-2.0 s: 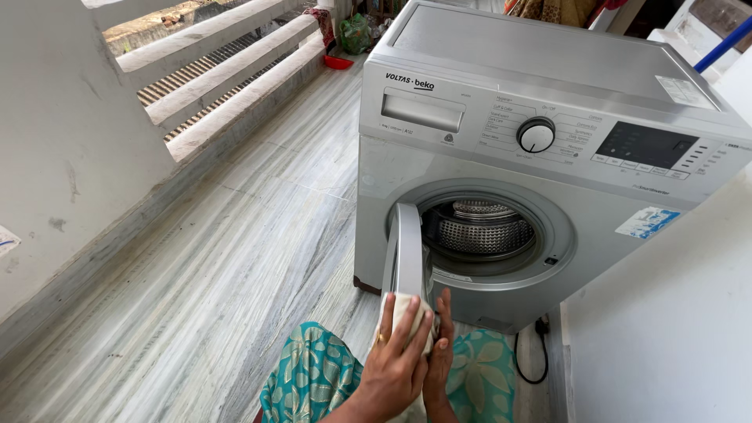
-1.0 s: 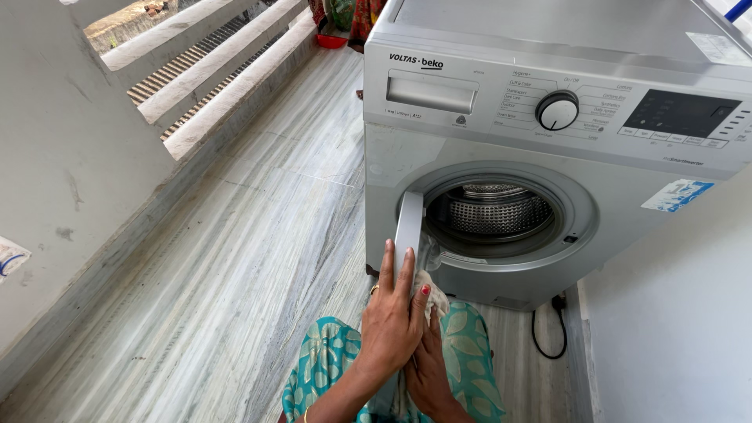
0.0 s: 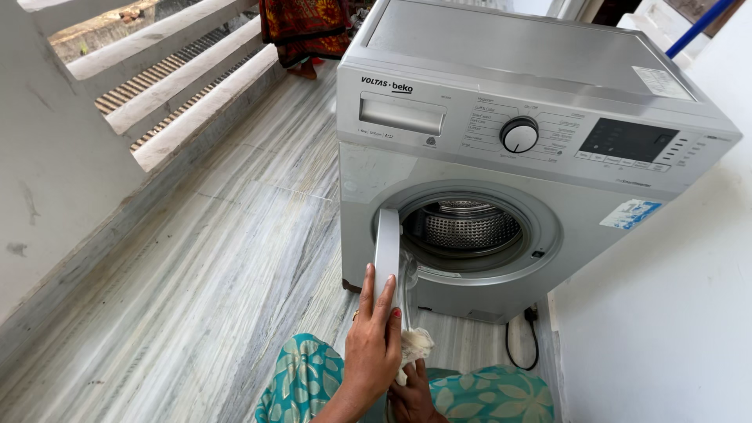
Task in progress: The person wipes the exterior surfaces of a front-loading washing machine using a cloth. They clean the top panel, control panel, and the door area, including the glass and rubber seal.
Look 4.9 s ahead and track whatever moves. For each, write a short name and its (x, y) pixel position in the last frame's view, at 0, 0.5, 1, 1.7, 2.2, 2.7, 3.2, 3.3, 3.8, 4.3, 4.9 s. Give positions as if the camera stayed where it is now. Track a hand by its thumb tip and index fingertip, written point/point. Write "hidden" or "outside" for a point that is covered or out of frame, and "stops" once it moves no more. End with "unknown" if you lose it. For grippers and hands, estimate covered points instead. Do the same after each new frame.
cream cleaning cloth: (414, 348) (423, 279) (418, 378) (421, 385) (404, 283) (414, 361) (413, 276) (418, 272) (423, 381) (405, 359) (381, 237)
round washing machine door: (390, 308) (395, 295) (389, 315) (390, 318) (386, 317) (391, 312) (392, 296) (391, 296) (389, 314) (383, 323) (379, 321)
left hand: (394, 312)/(391, 275) (398, 311)/(395, 275) (392, 312)/(392, 279) (392, 313)/(368, 274) (396, 313)/(366, 271) (406, 315)/(368, 269) (400, 313)/(369, 269) (401, 314)/(368, 270) (396, 310)/(370, 271) (368, 324)/(359, 295) (368, 327)/(336, 293)
right hand: (389, 372)/(380, 351) (409, 257)/(403, 238) (404, 355)/(417, 326) (400, 369)/(410, 332) (389, 254)/(395, 231) (386, 379)/(385, 348) (413, 244)/(410, 231) (417, 250)/(407, 239) (413, 359)/(386, 348) (397, 364)/(397, 325) (373, 209)/(366, 206)

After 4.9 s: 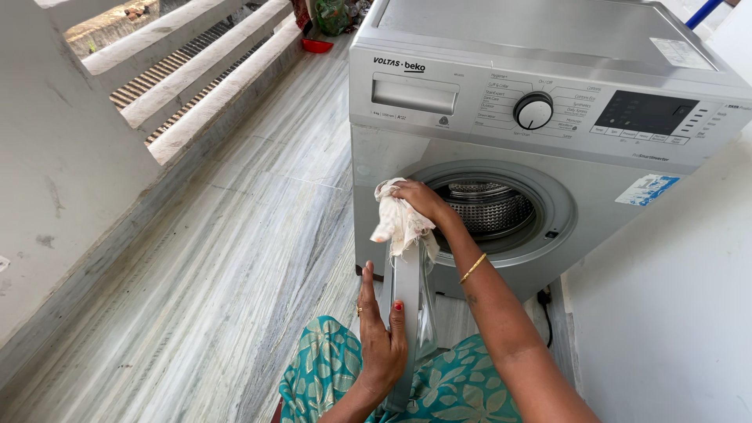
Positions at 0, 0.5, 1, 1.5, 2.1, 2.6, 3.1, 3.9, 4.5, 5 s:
cream cleaning cloth: (402, 221) (426, 304) (422, 273) (407, 248) (401, 319) (413, 239) (410, 282) (407, 266) (416, 282) (414, 312)
round washing machine door: (407, 296) (420, 304) (426, 297) (398, 297) (404, 277) (403, 298) (406, 297) (401, 312) (410, 311) (414, 307)
left hand: (396, 302)/(365, 269) (430, 288)/(413, 246) (438, 302)/(420, 258) (424, 212)/(411, 188) (407, 360)/(408, 329) (427, 210)/(418, 195) (416, 320)/(406, 279) (423, 246)/(407, 198) (423, 293)/(424, 254) (421, 361)/(420, 329)
right hand: (394, 193)/(388, 191) (454, 295)/(448, 255) (470, 265)/(462, 247) (432, 267)/(433, 245) (429, 263)/(432, 245) (432, 270)/(434, 249) (428, 275)/(429, 254) (434, 271)/(434, 251) stops

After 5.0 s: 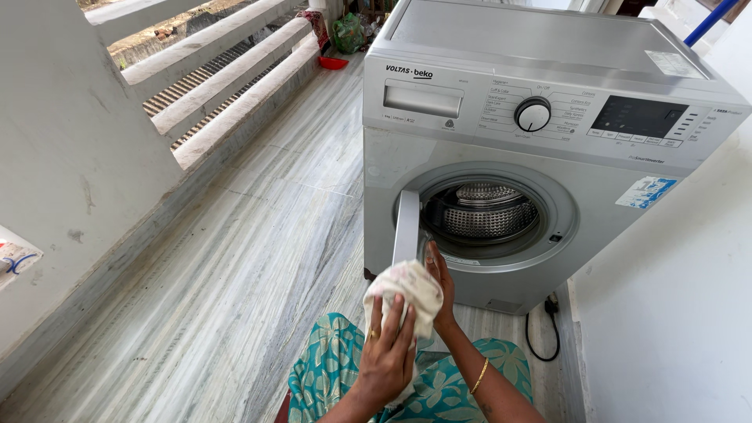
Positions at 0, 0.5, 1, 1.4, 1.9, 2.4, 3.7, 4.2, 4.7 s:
cream cleaning cloth: (405, 294) (403, 233) (419, 256) (417, 243) (403, 307) (420, 277) (411, 334) (411, 267) (417, 255)
round washing machine door: (405, 288) (400, 291) (399, 260) (381, 285) stops
left hand: (411, 340)/(410, 309) (434, 235)/(421, 205) (406, 275)/(386, 231) (427, 217)/(401, 189) (427, 376)/(418, 339) (415, 346)/(394, 302) (409, 364)/(404, 354) (436, 244)/(400, 205) (443, 205)/(408, 181)
right hand: (432, 262)/(431, 244) (446, 253)/(446, 238) (404, 252)/(405, 221) (396, 207)/(397, 189) (397, 327)/(415, 299) (405, 302)/(399, 272) (404, 355)/(401, 333) (412, 211)/(405, 196) (415, 182)/(404, 187)

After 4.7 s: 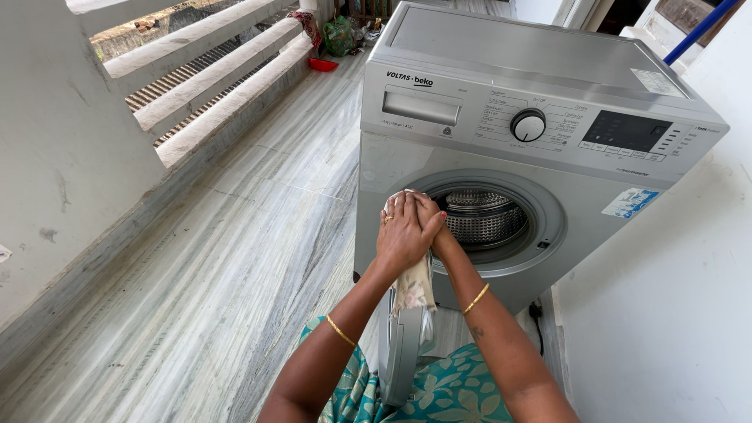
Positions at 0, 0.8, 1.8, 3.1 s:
cream cleaning cloth: (412, 264) (401, 342) (414, 261) (408, 253)
left hand: (441, 215)/(406, 192) (423, 416)/(394, 365) (442, 225)/(407, 197) (446, 215)/(409, 186)
right hand: (410, 193)/(399, 197) (401, 367)/(396, 346) (413, 203)/(406, 195) (416, 202)/(397, 202)

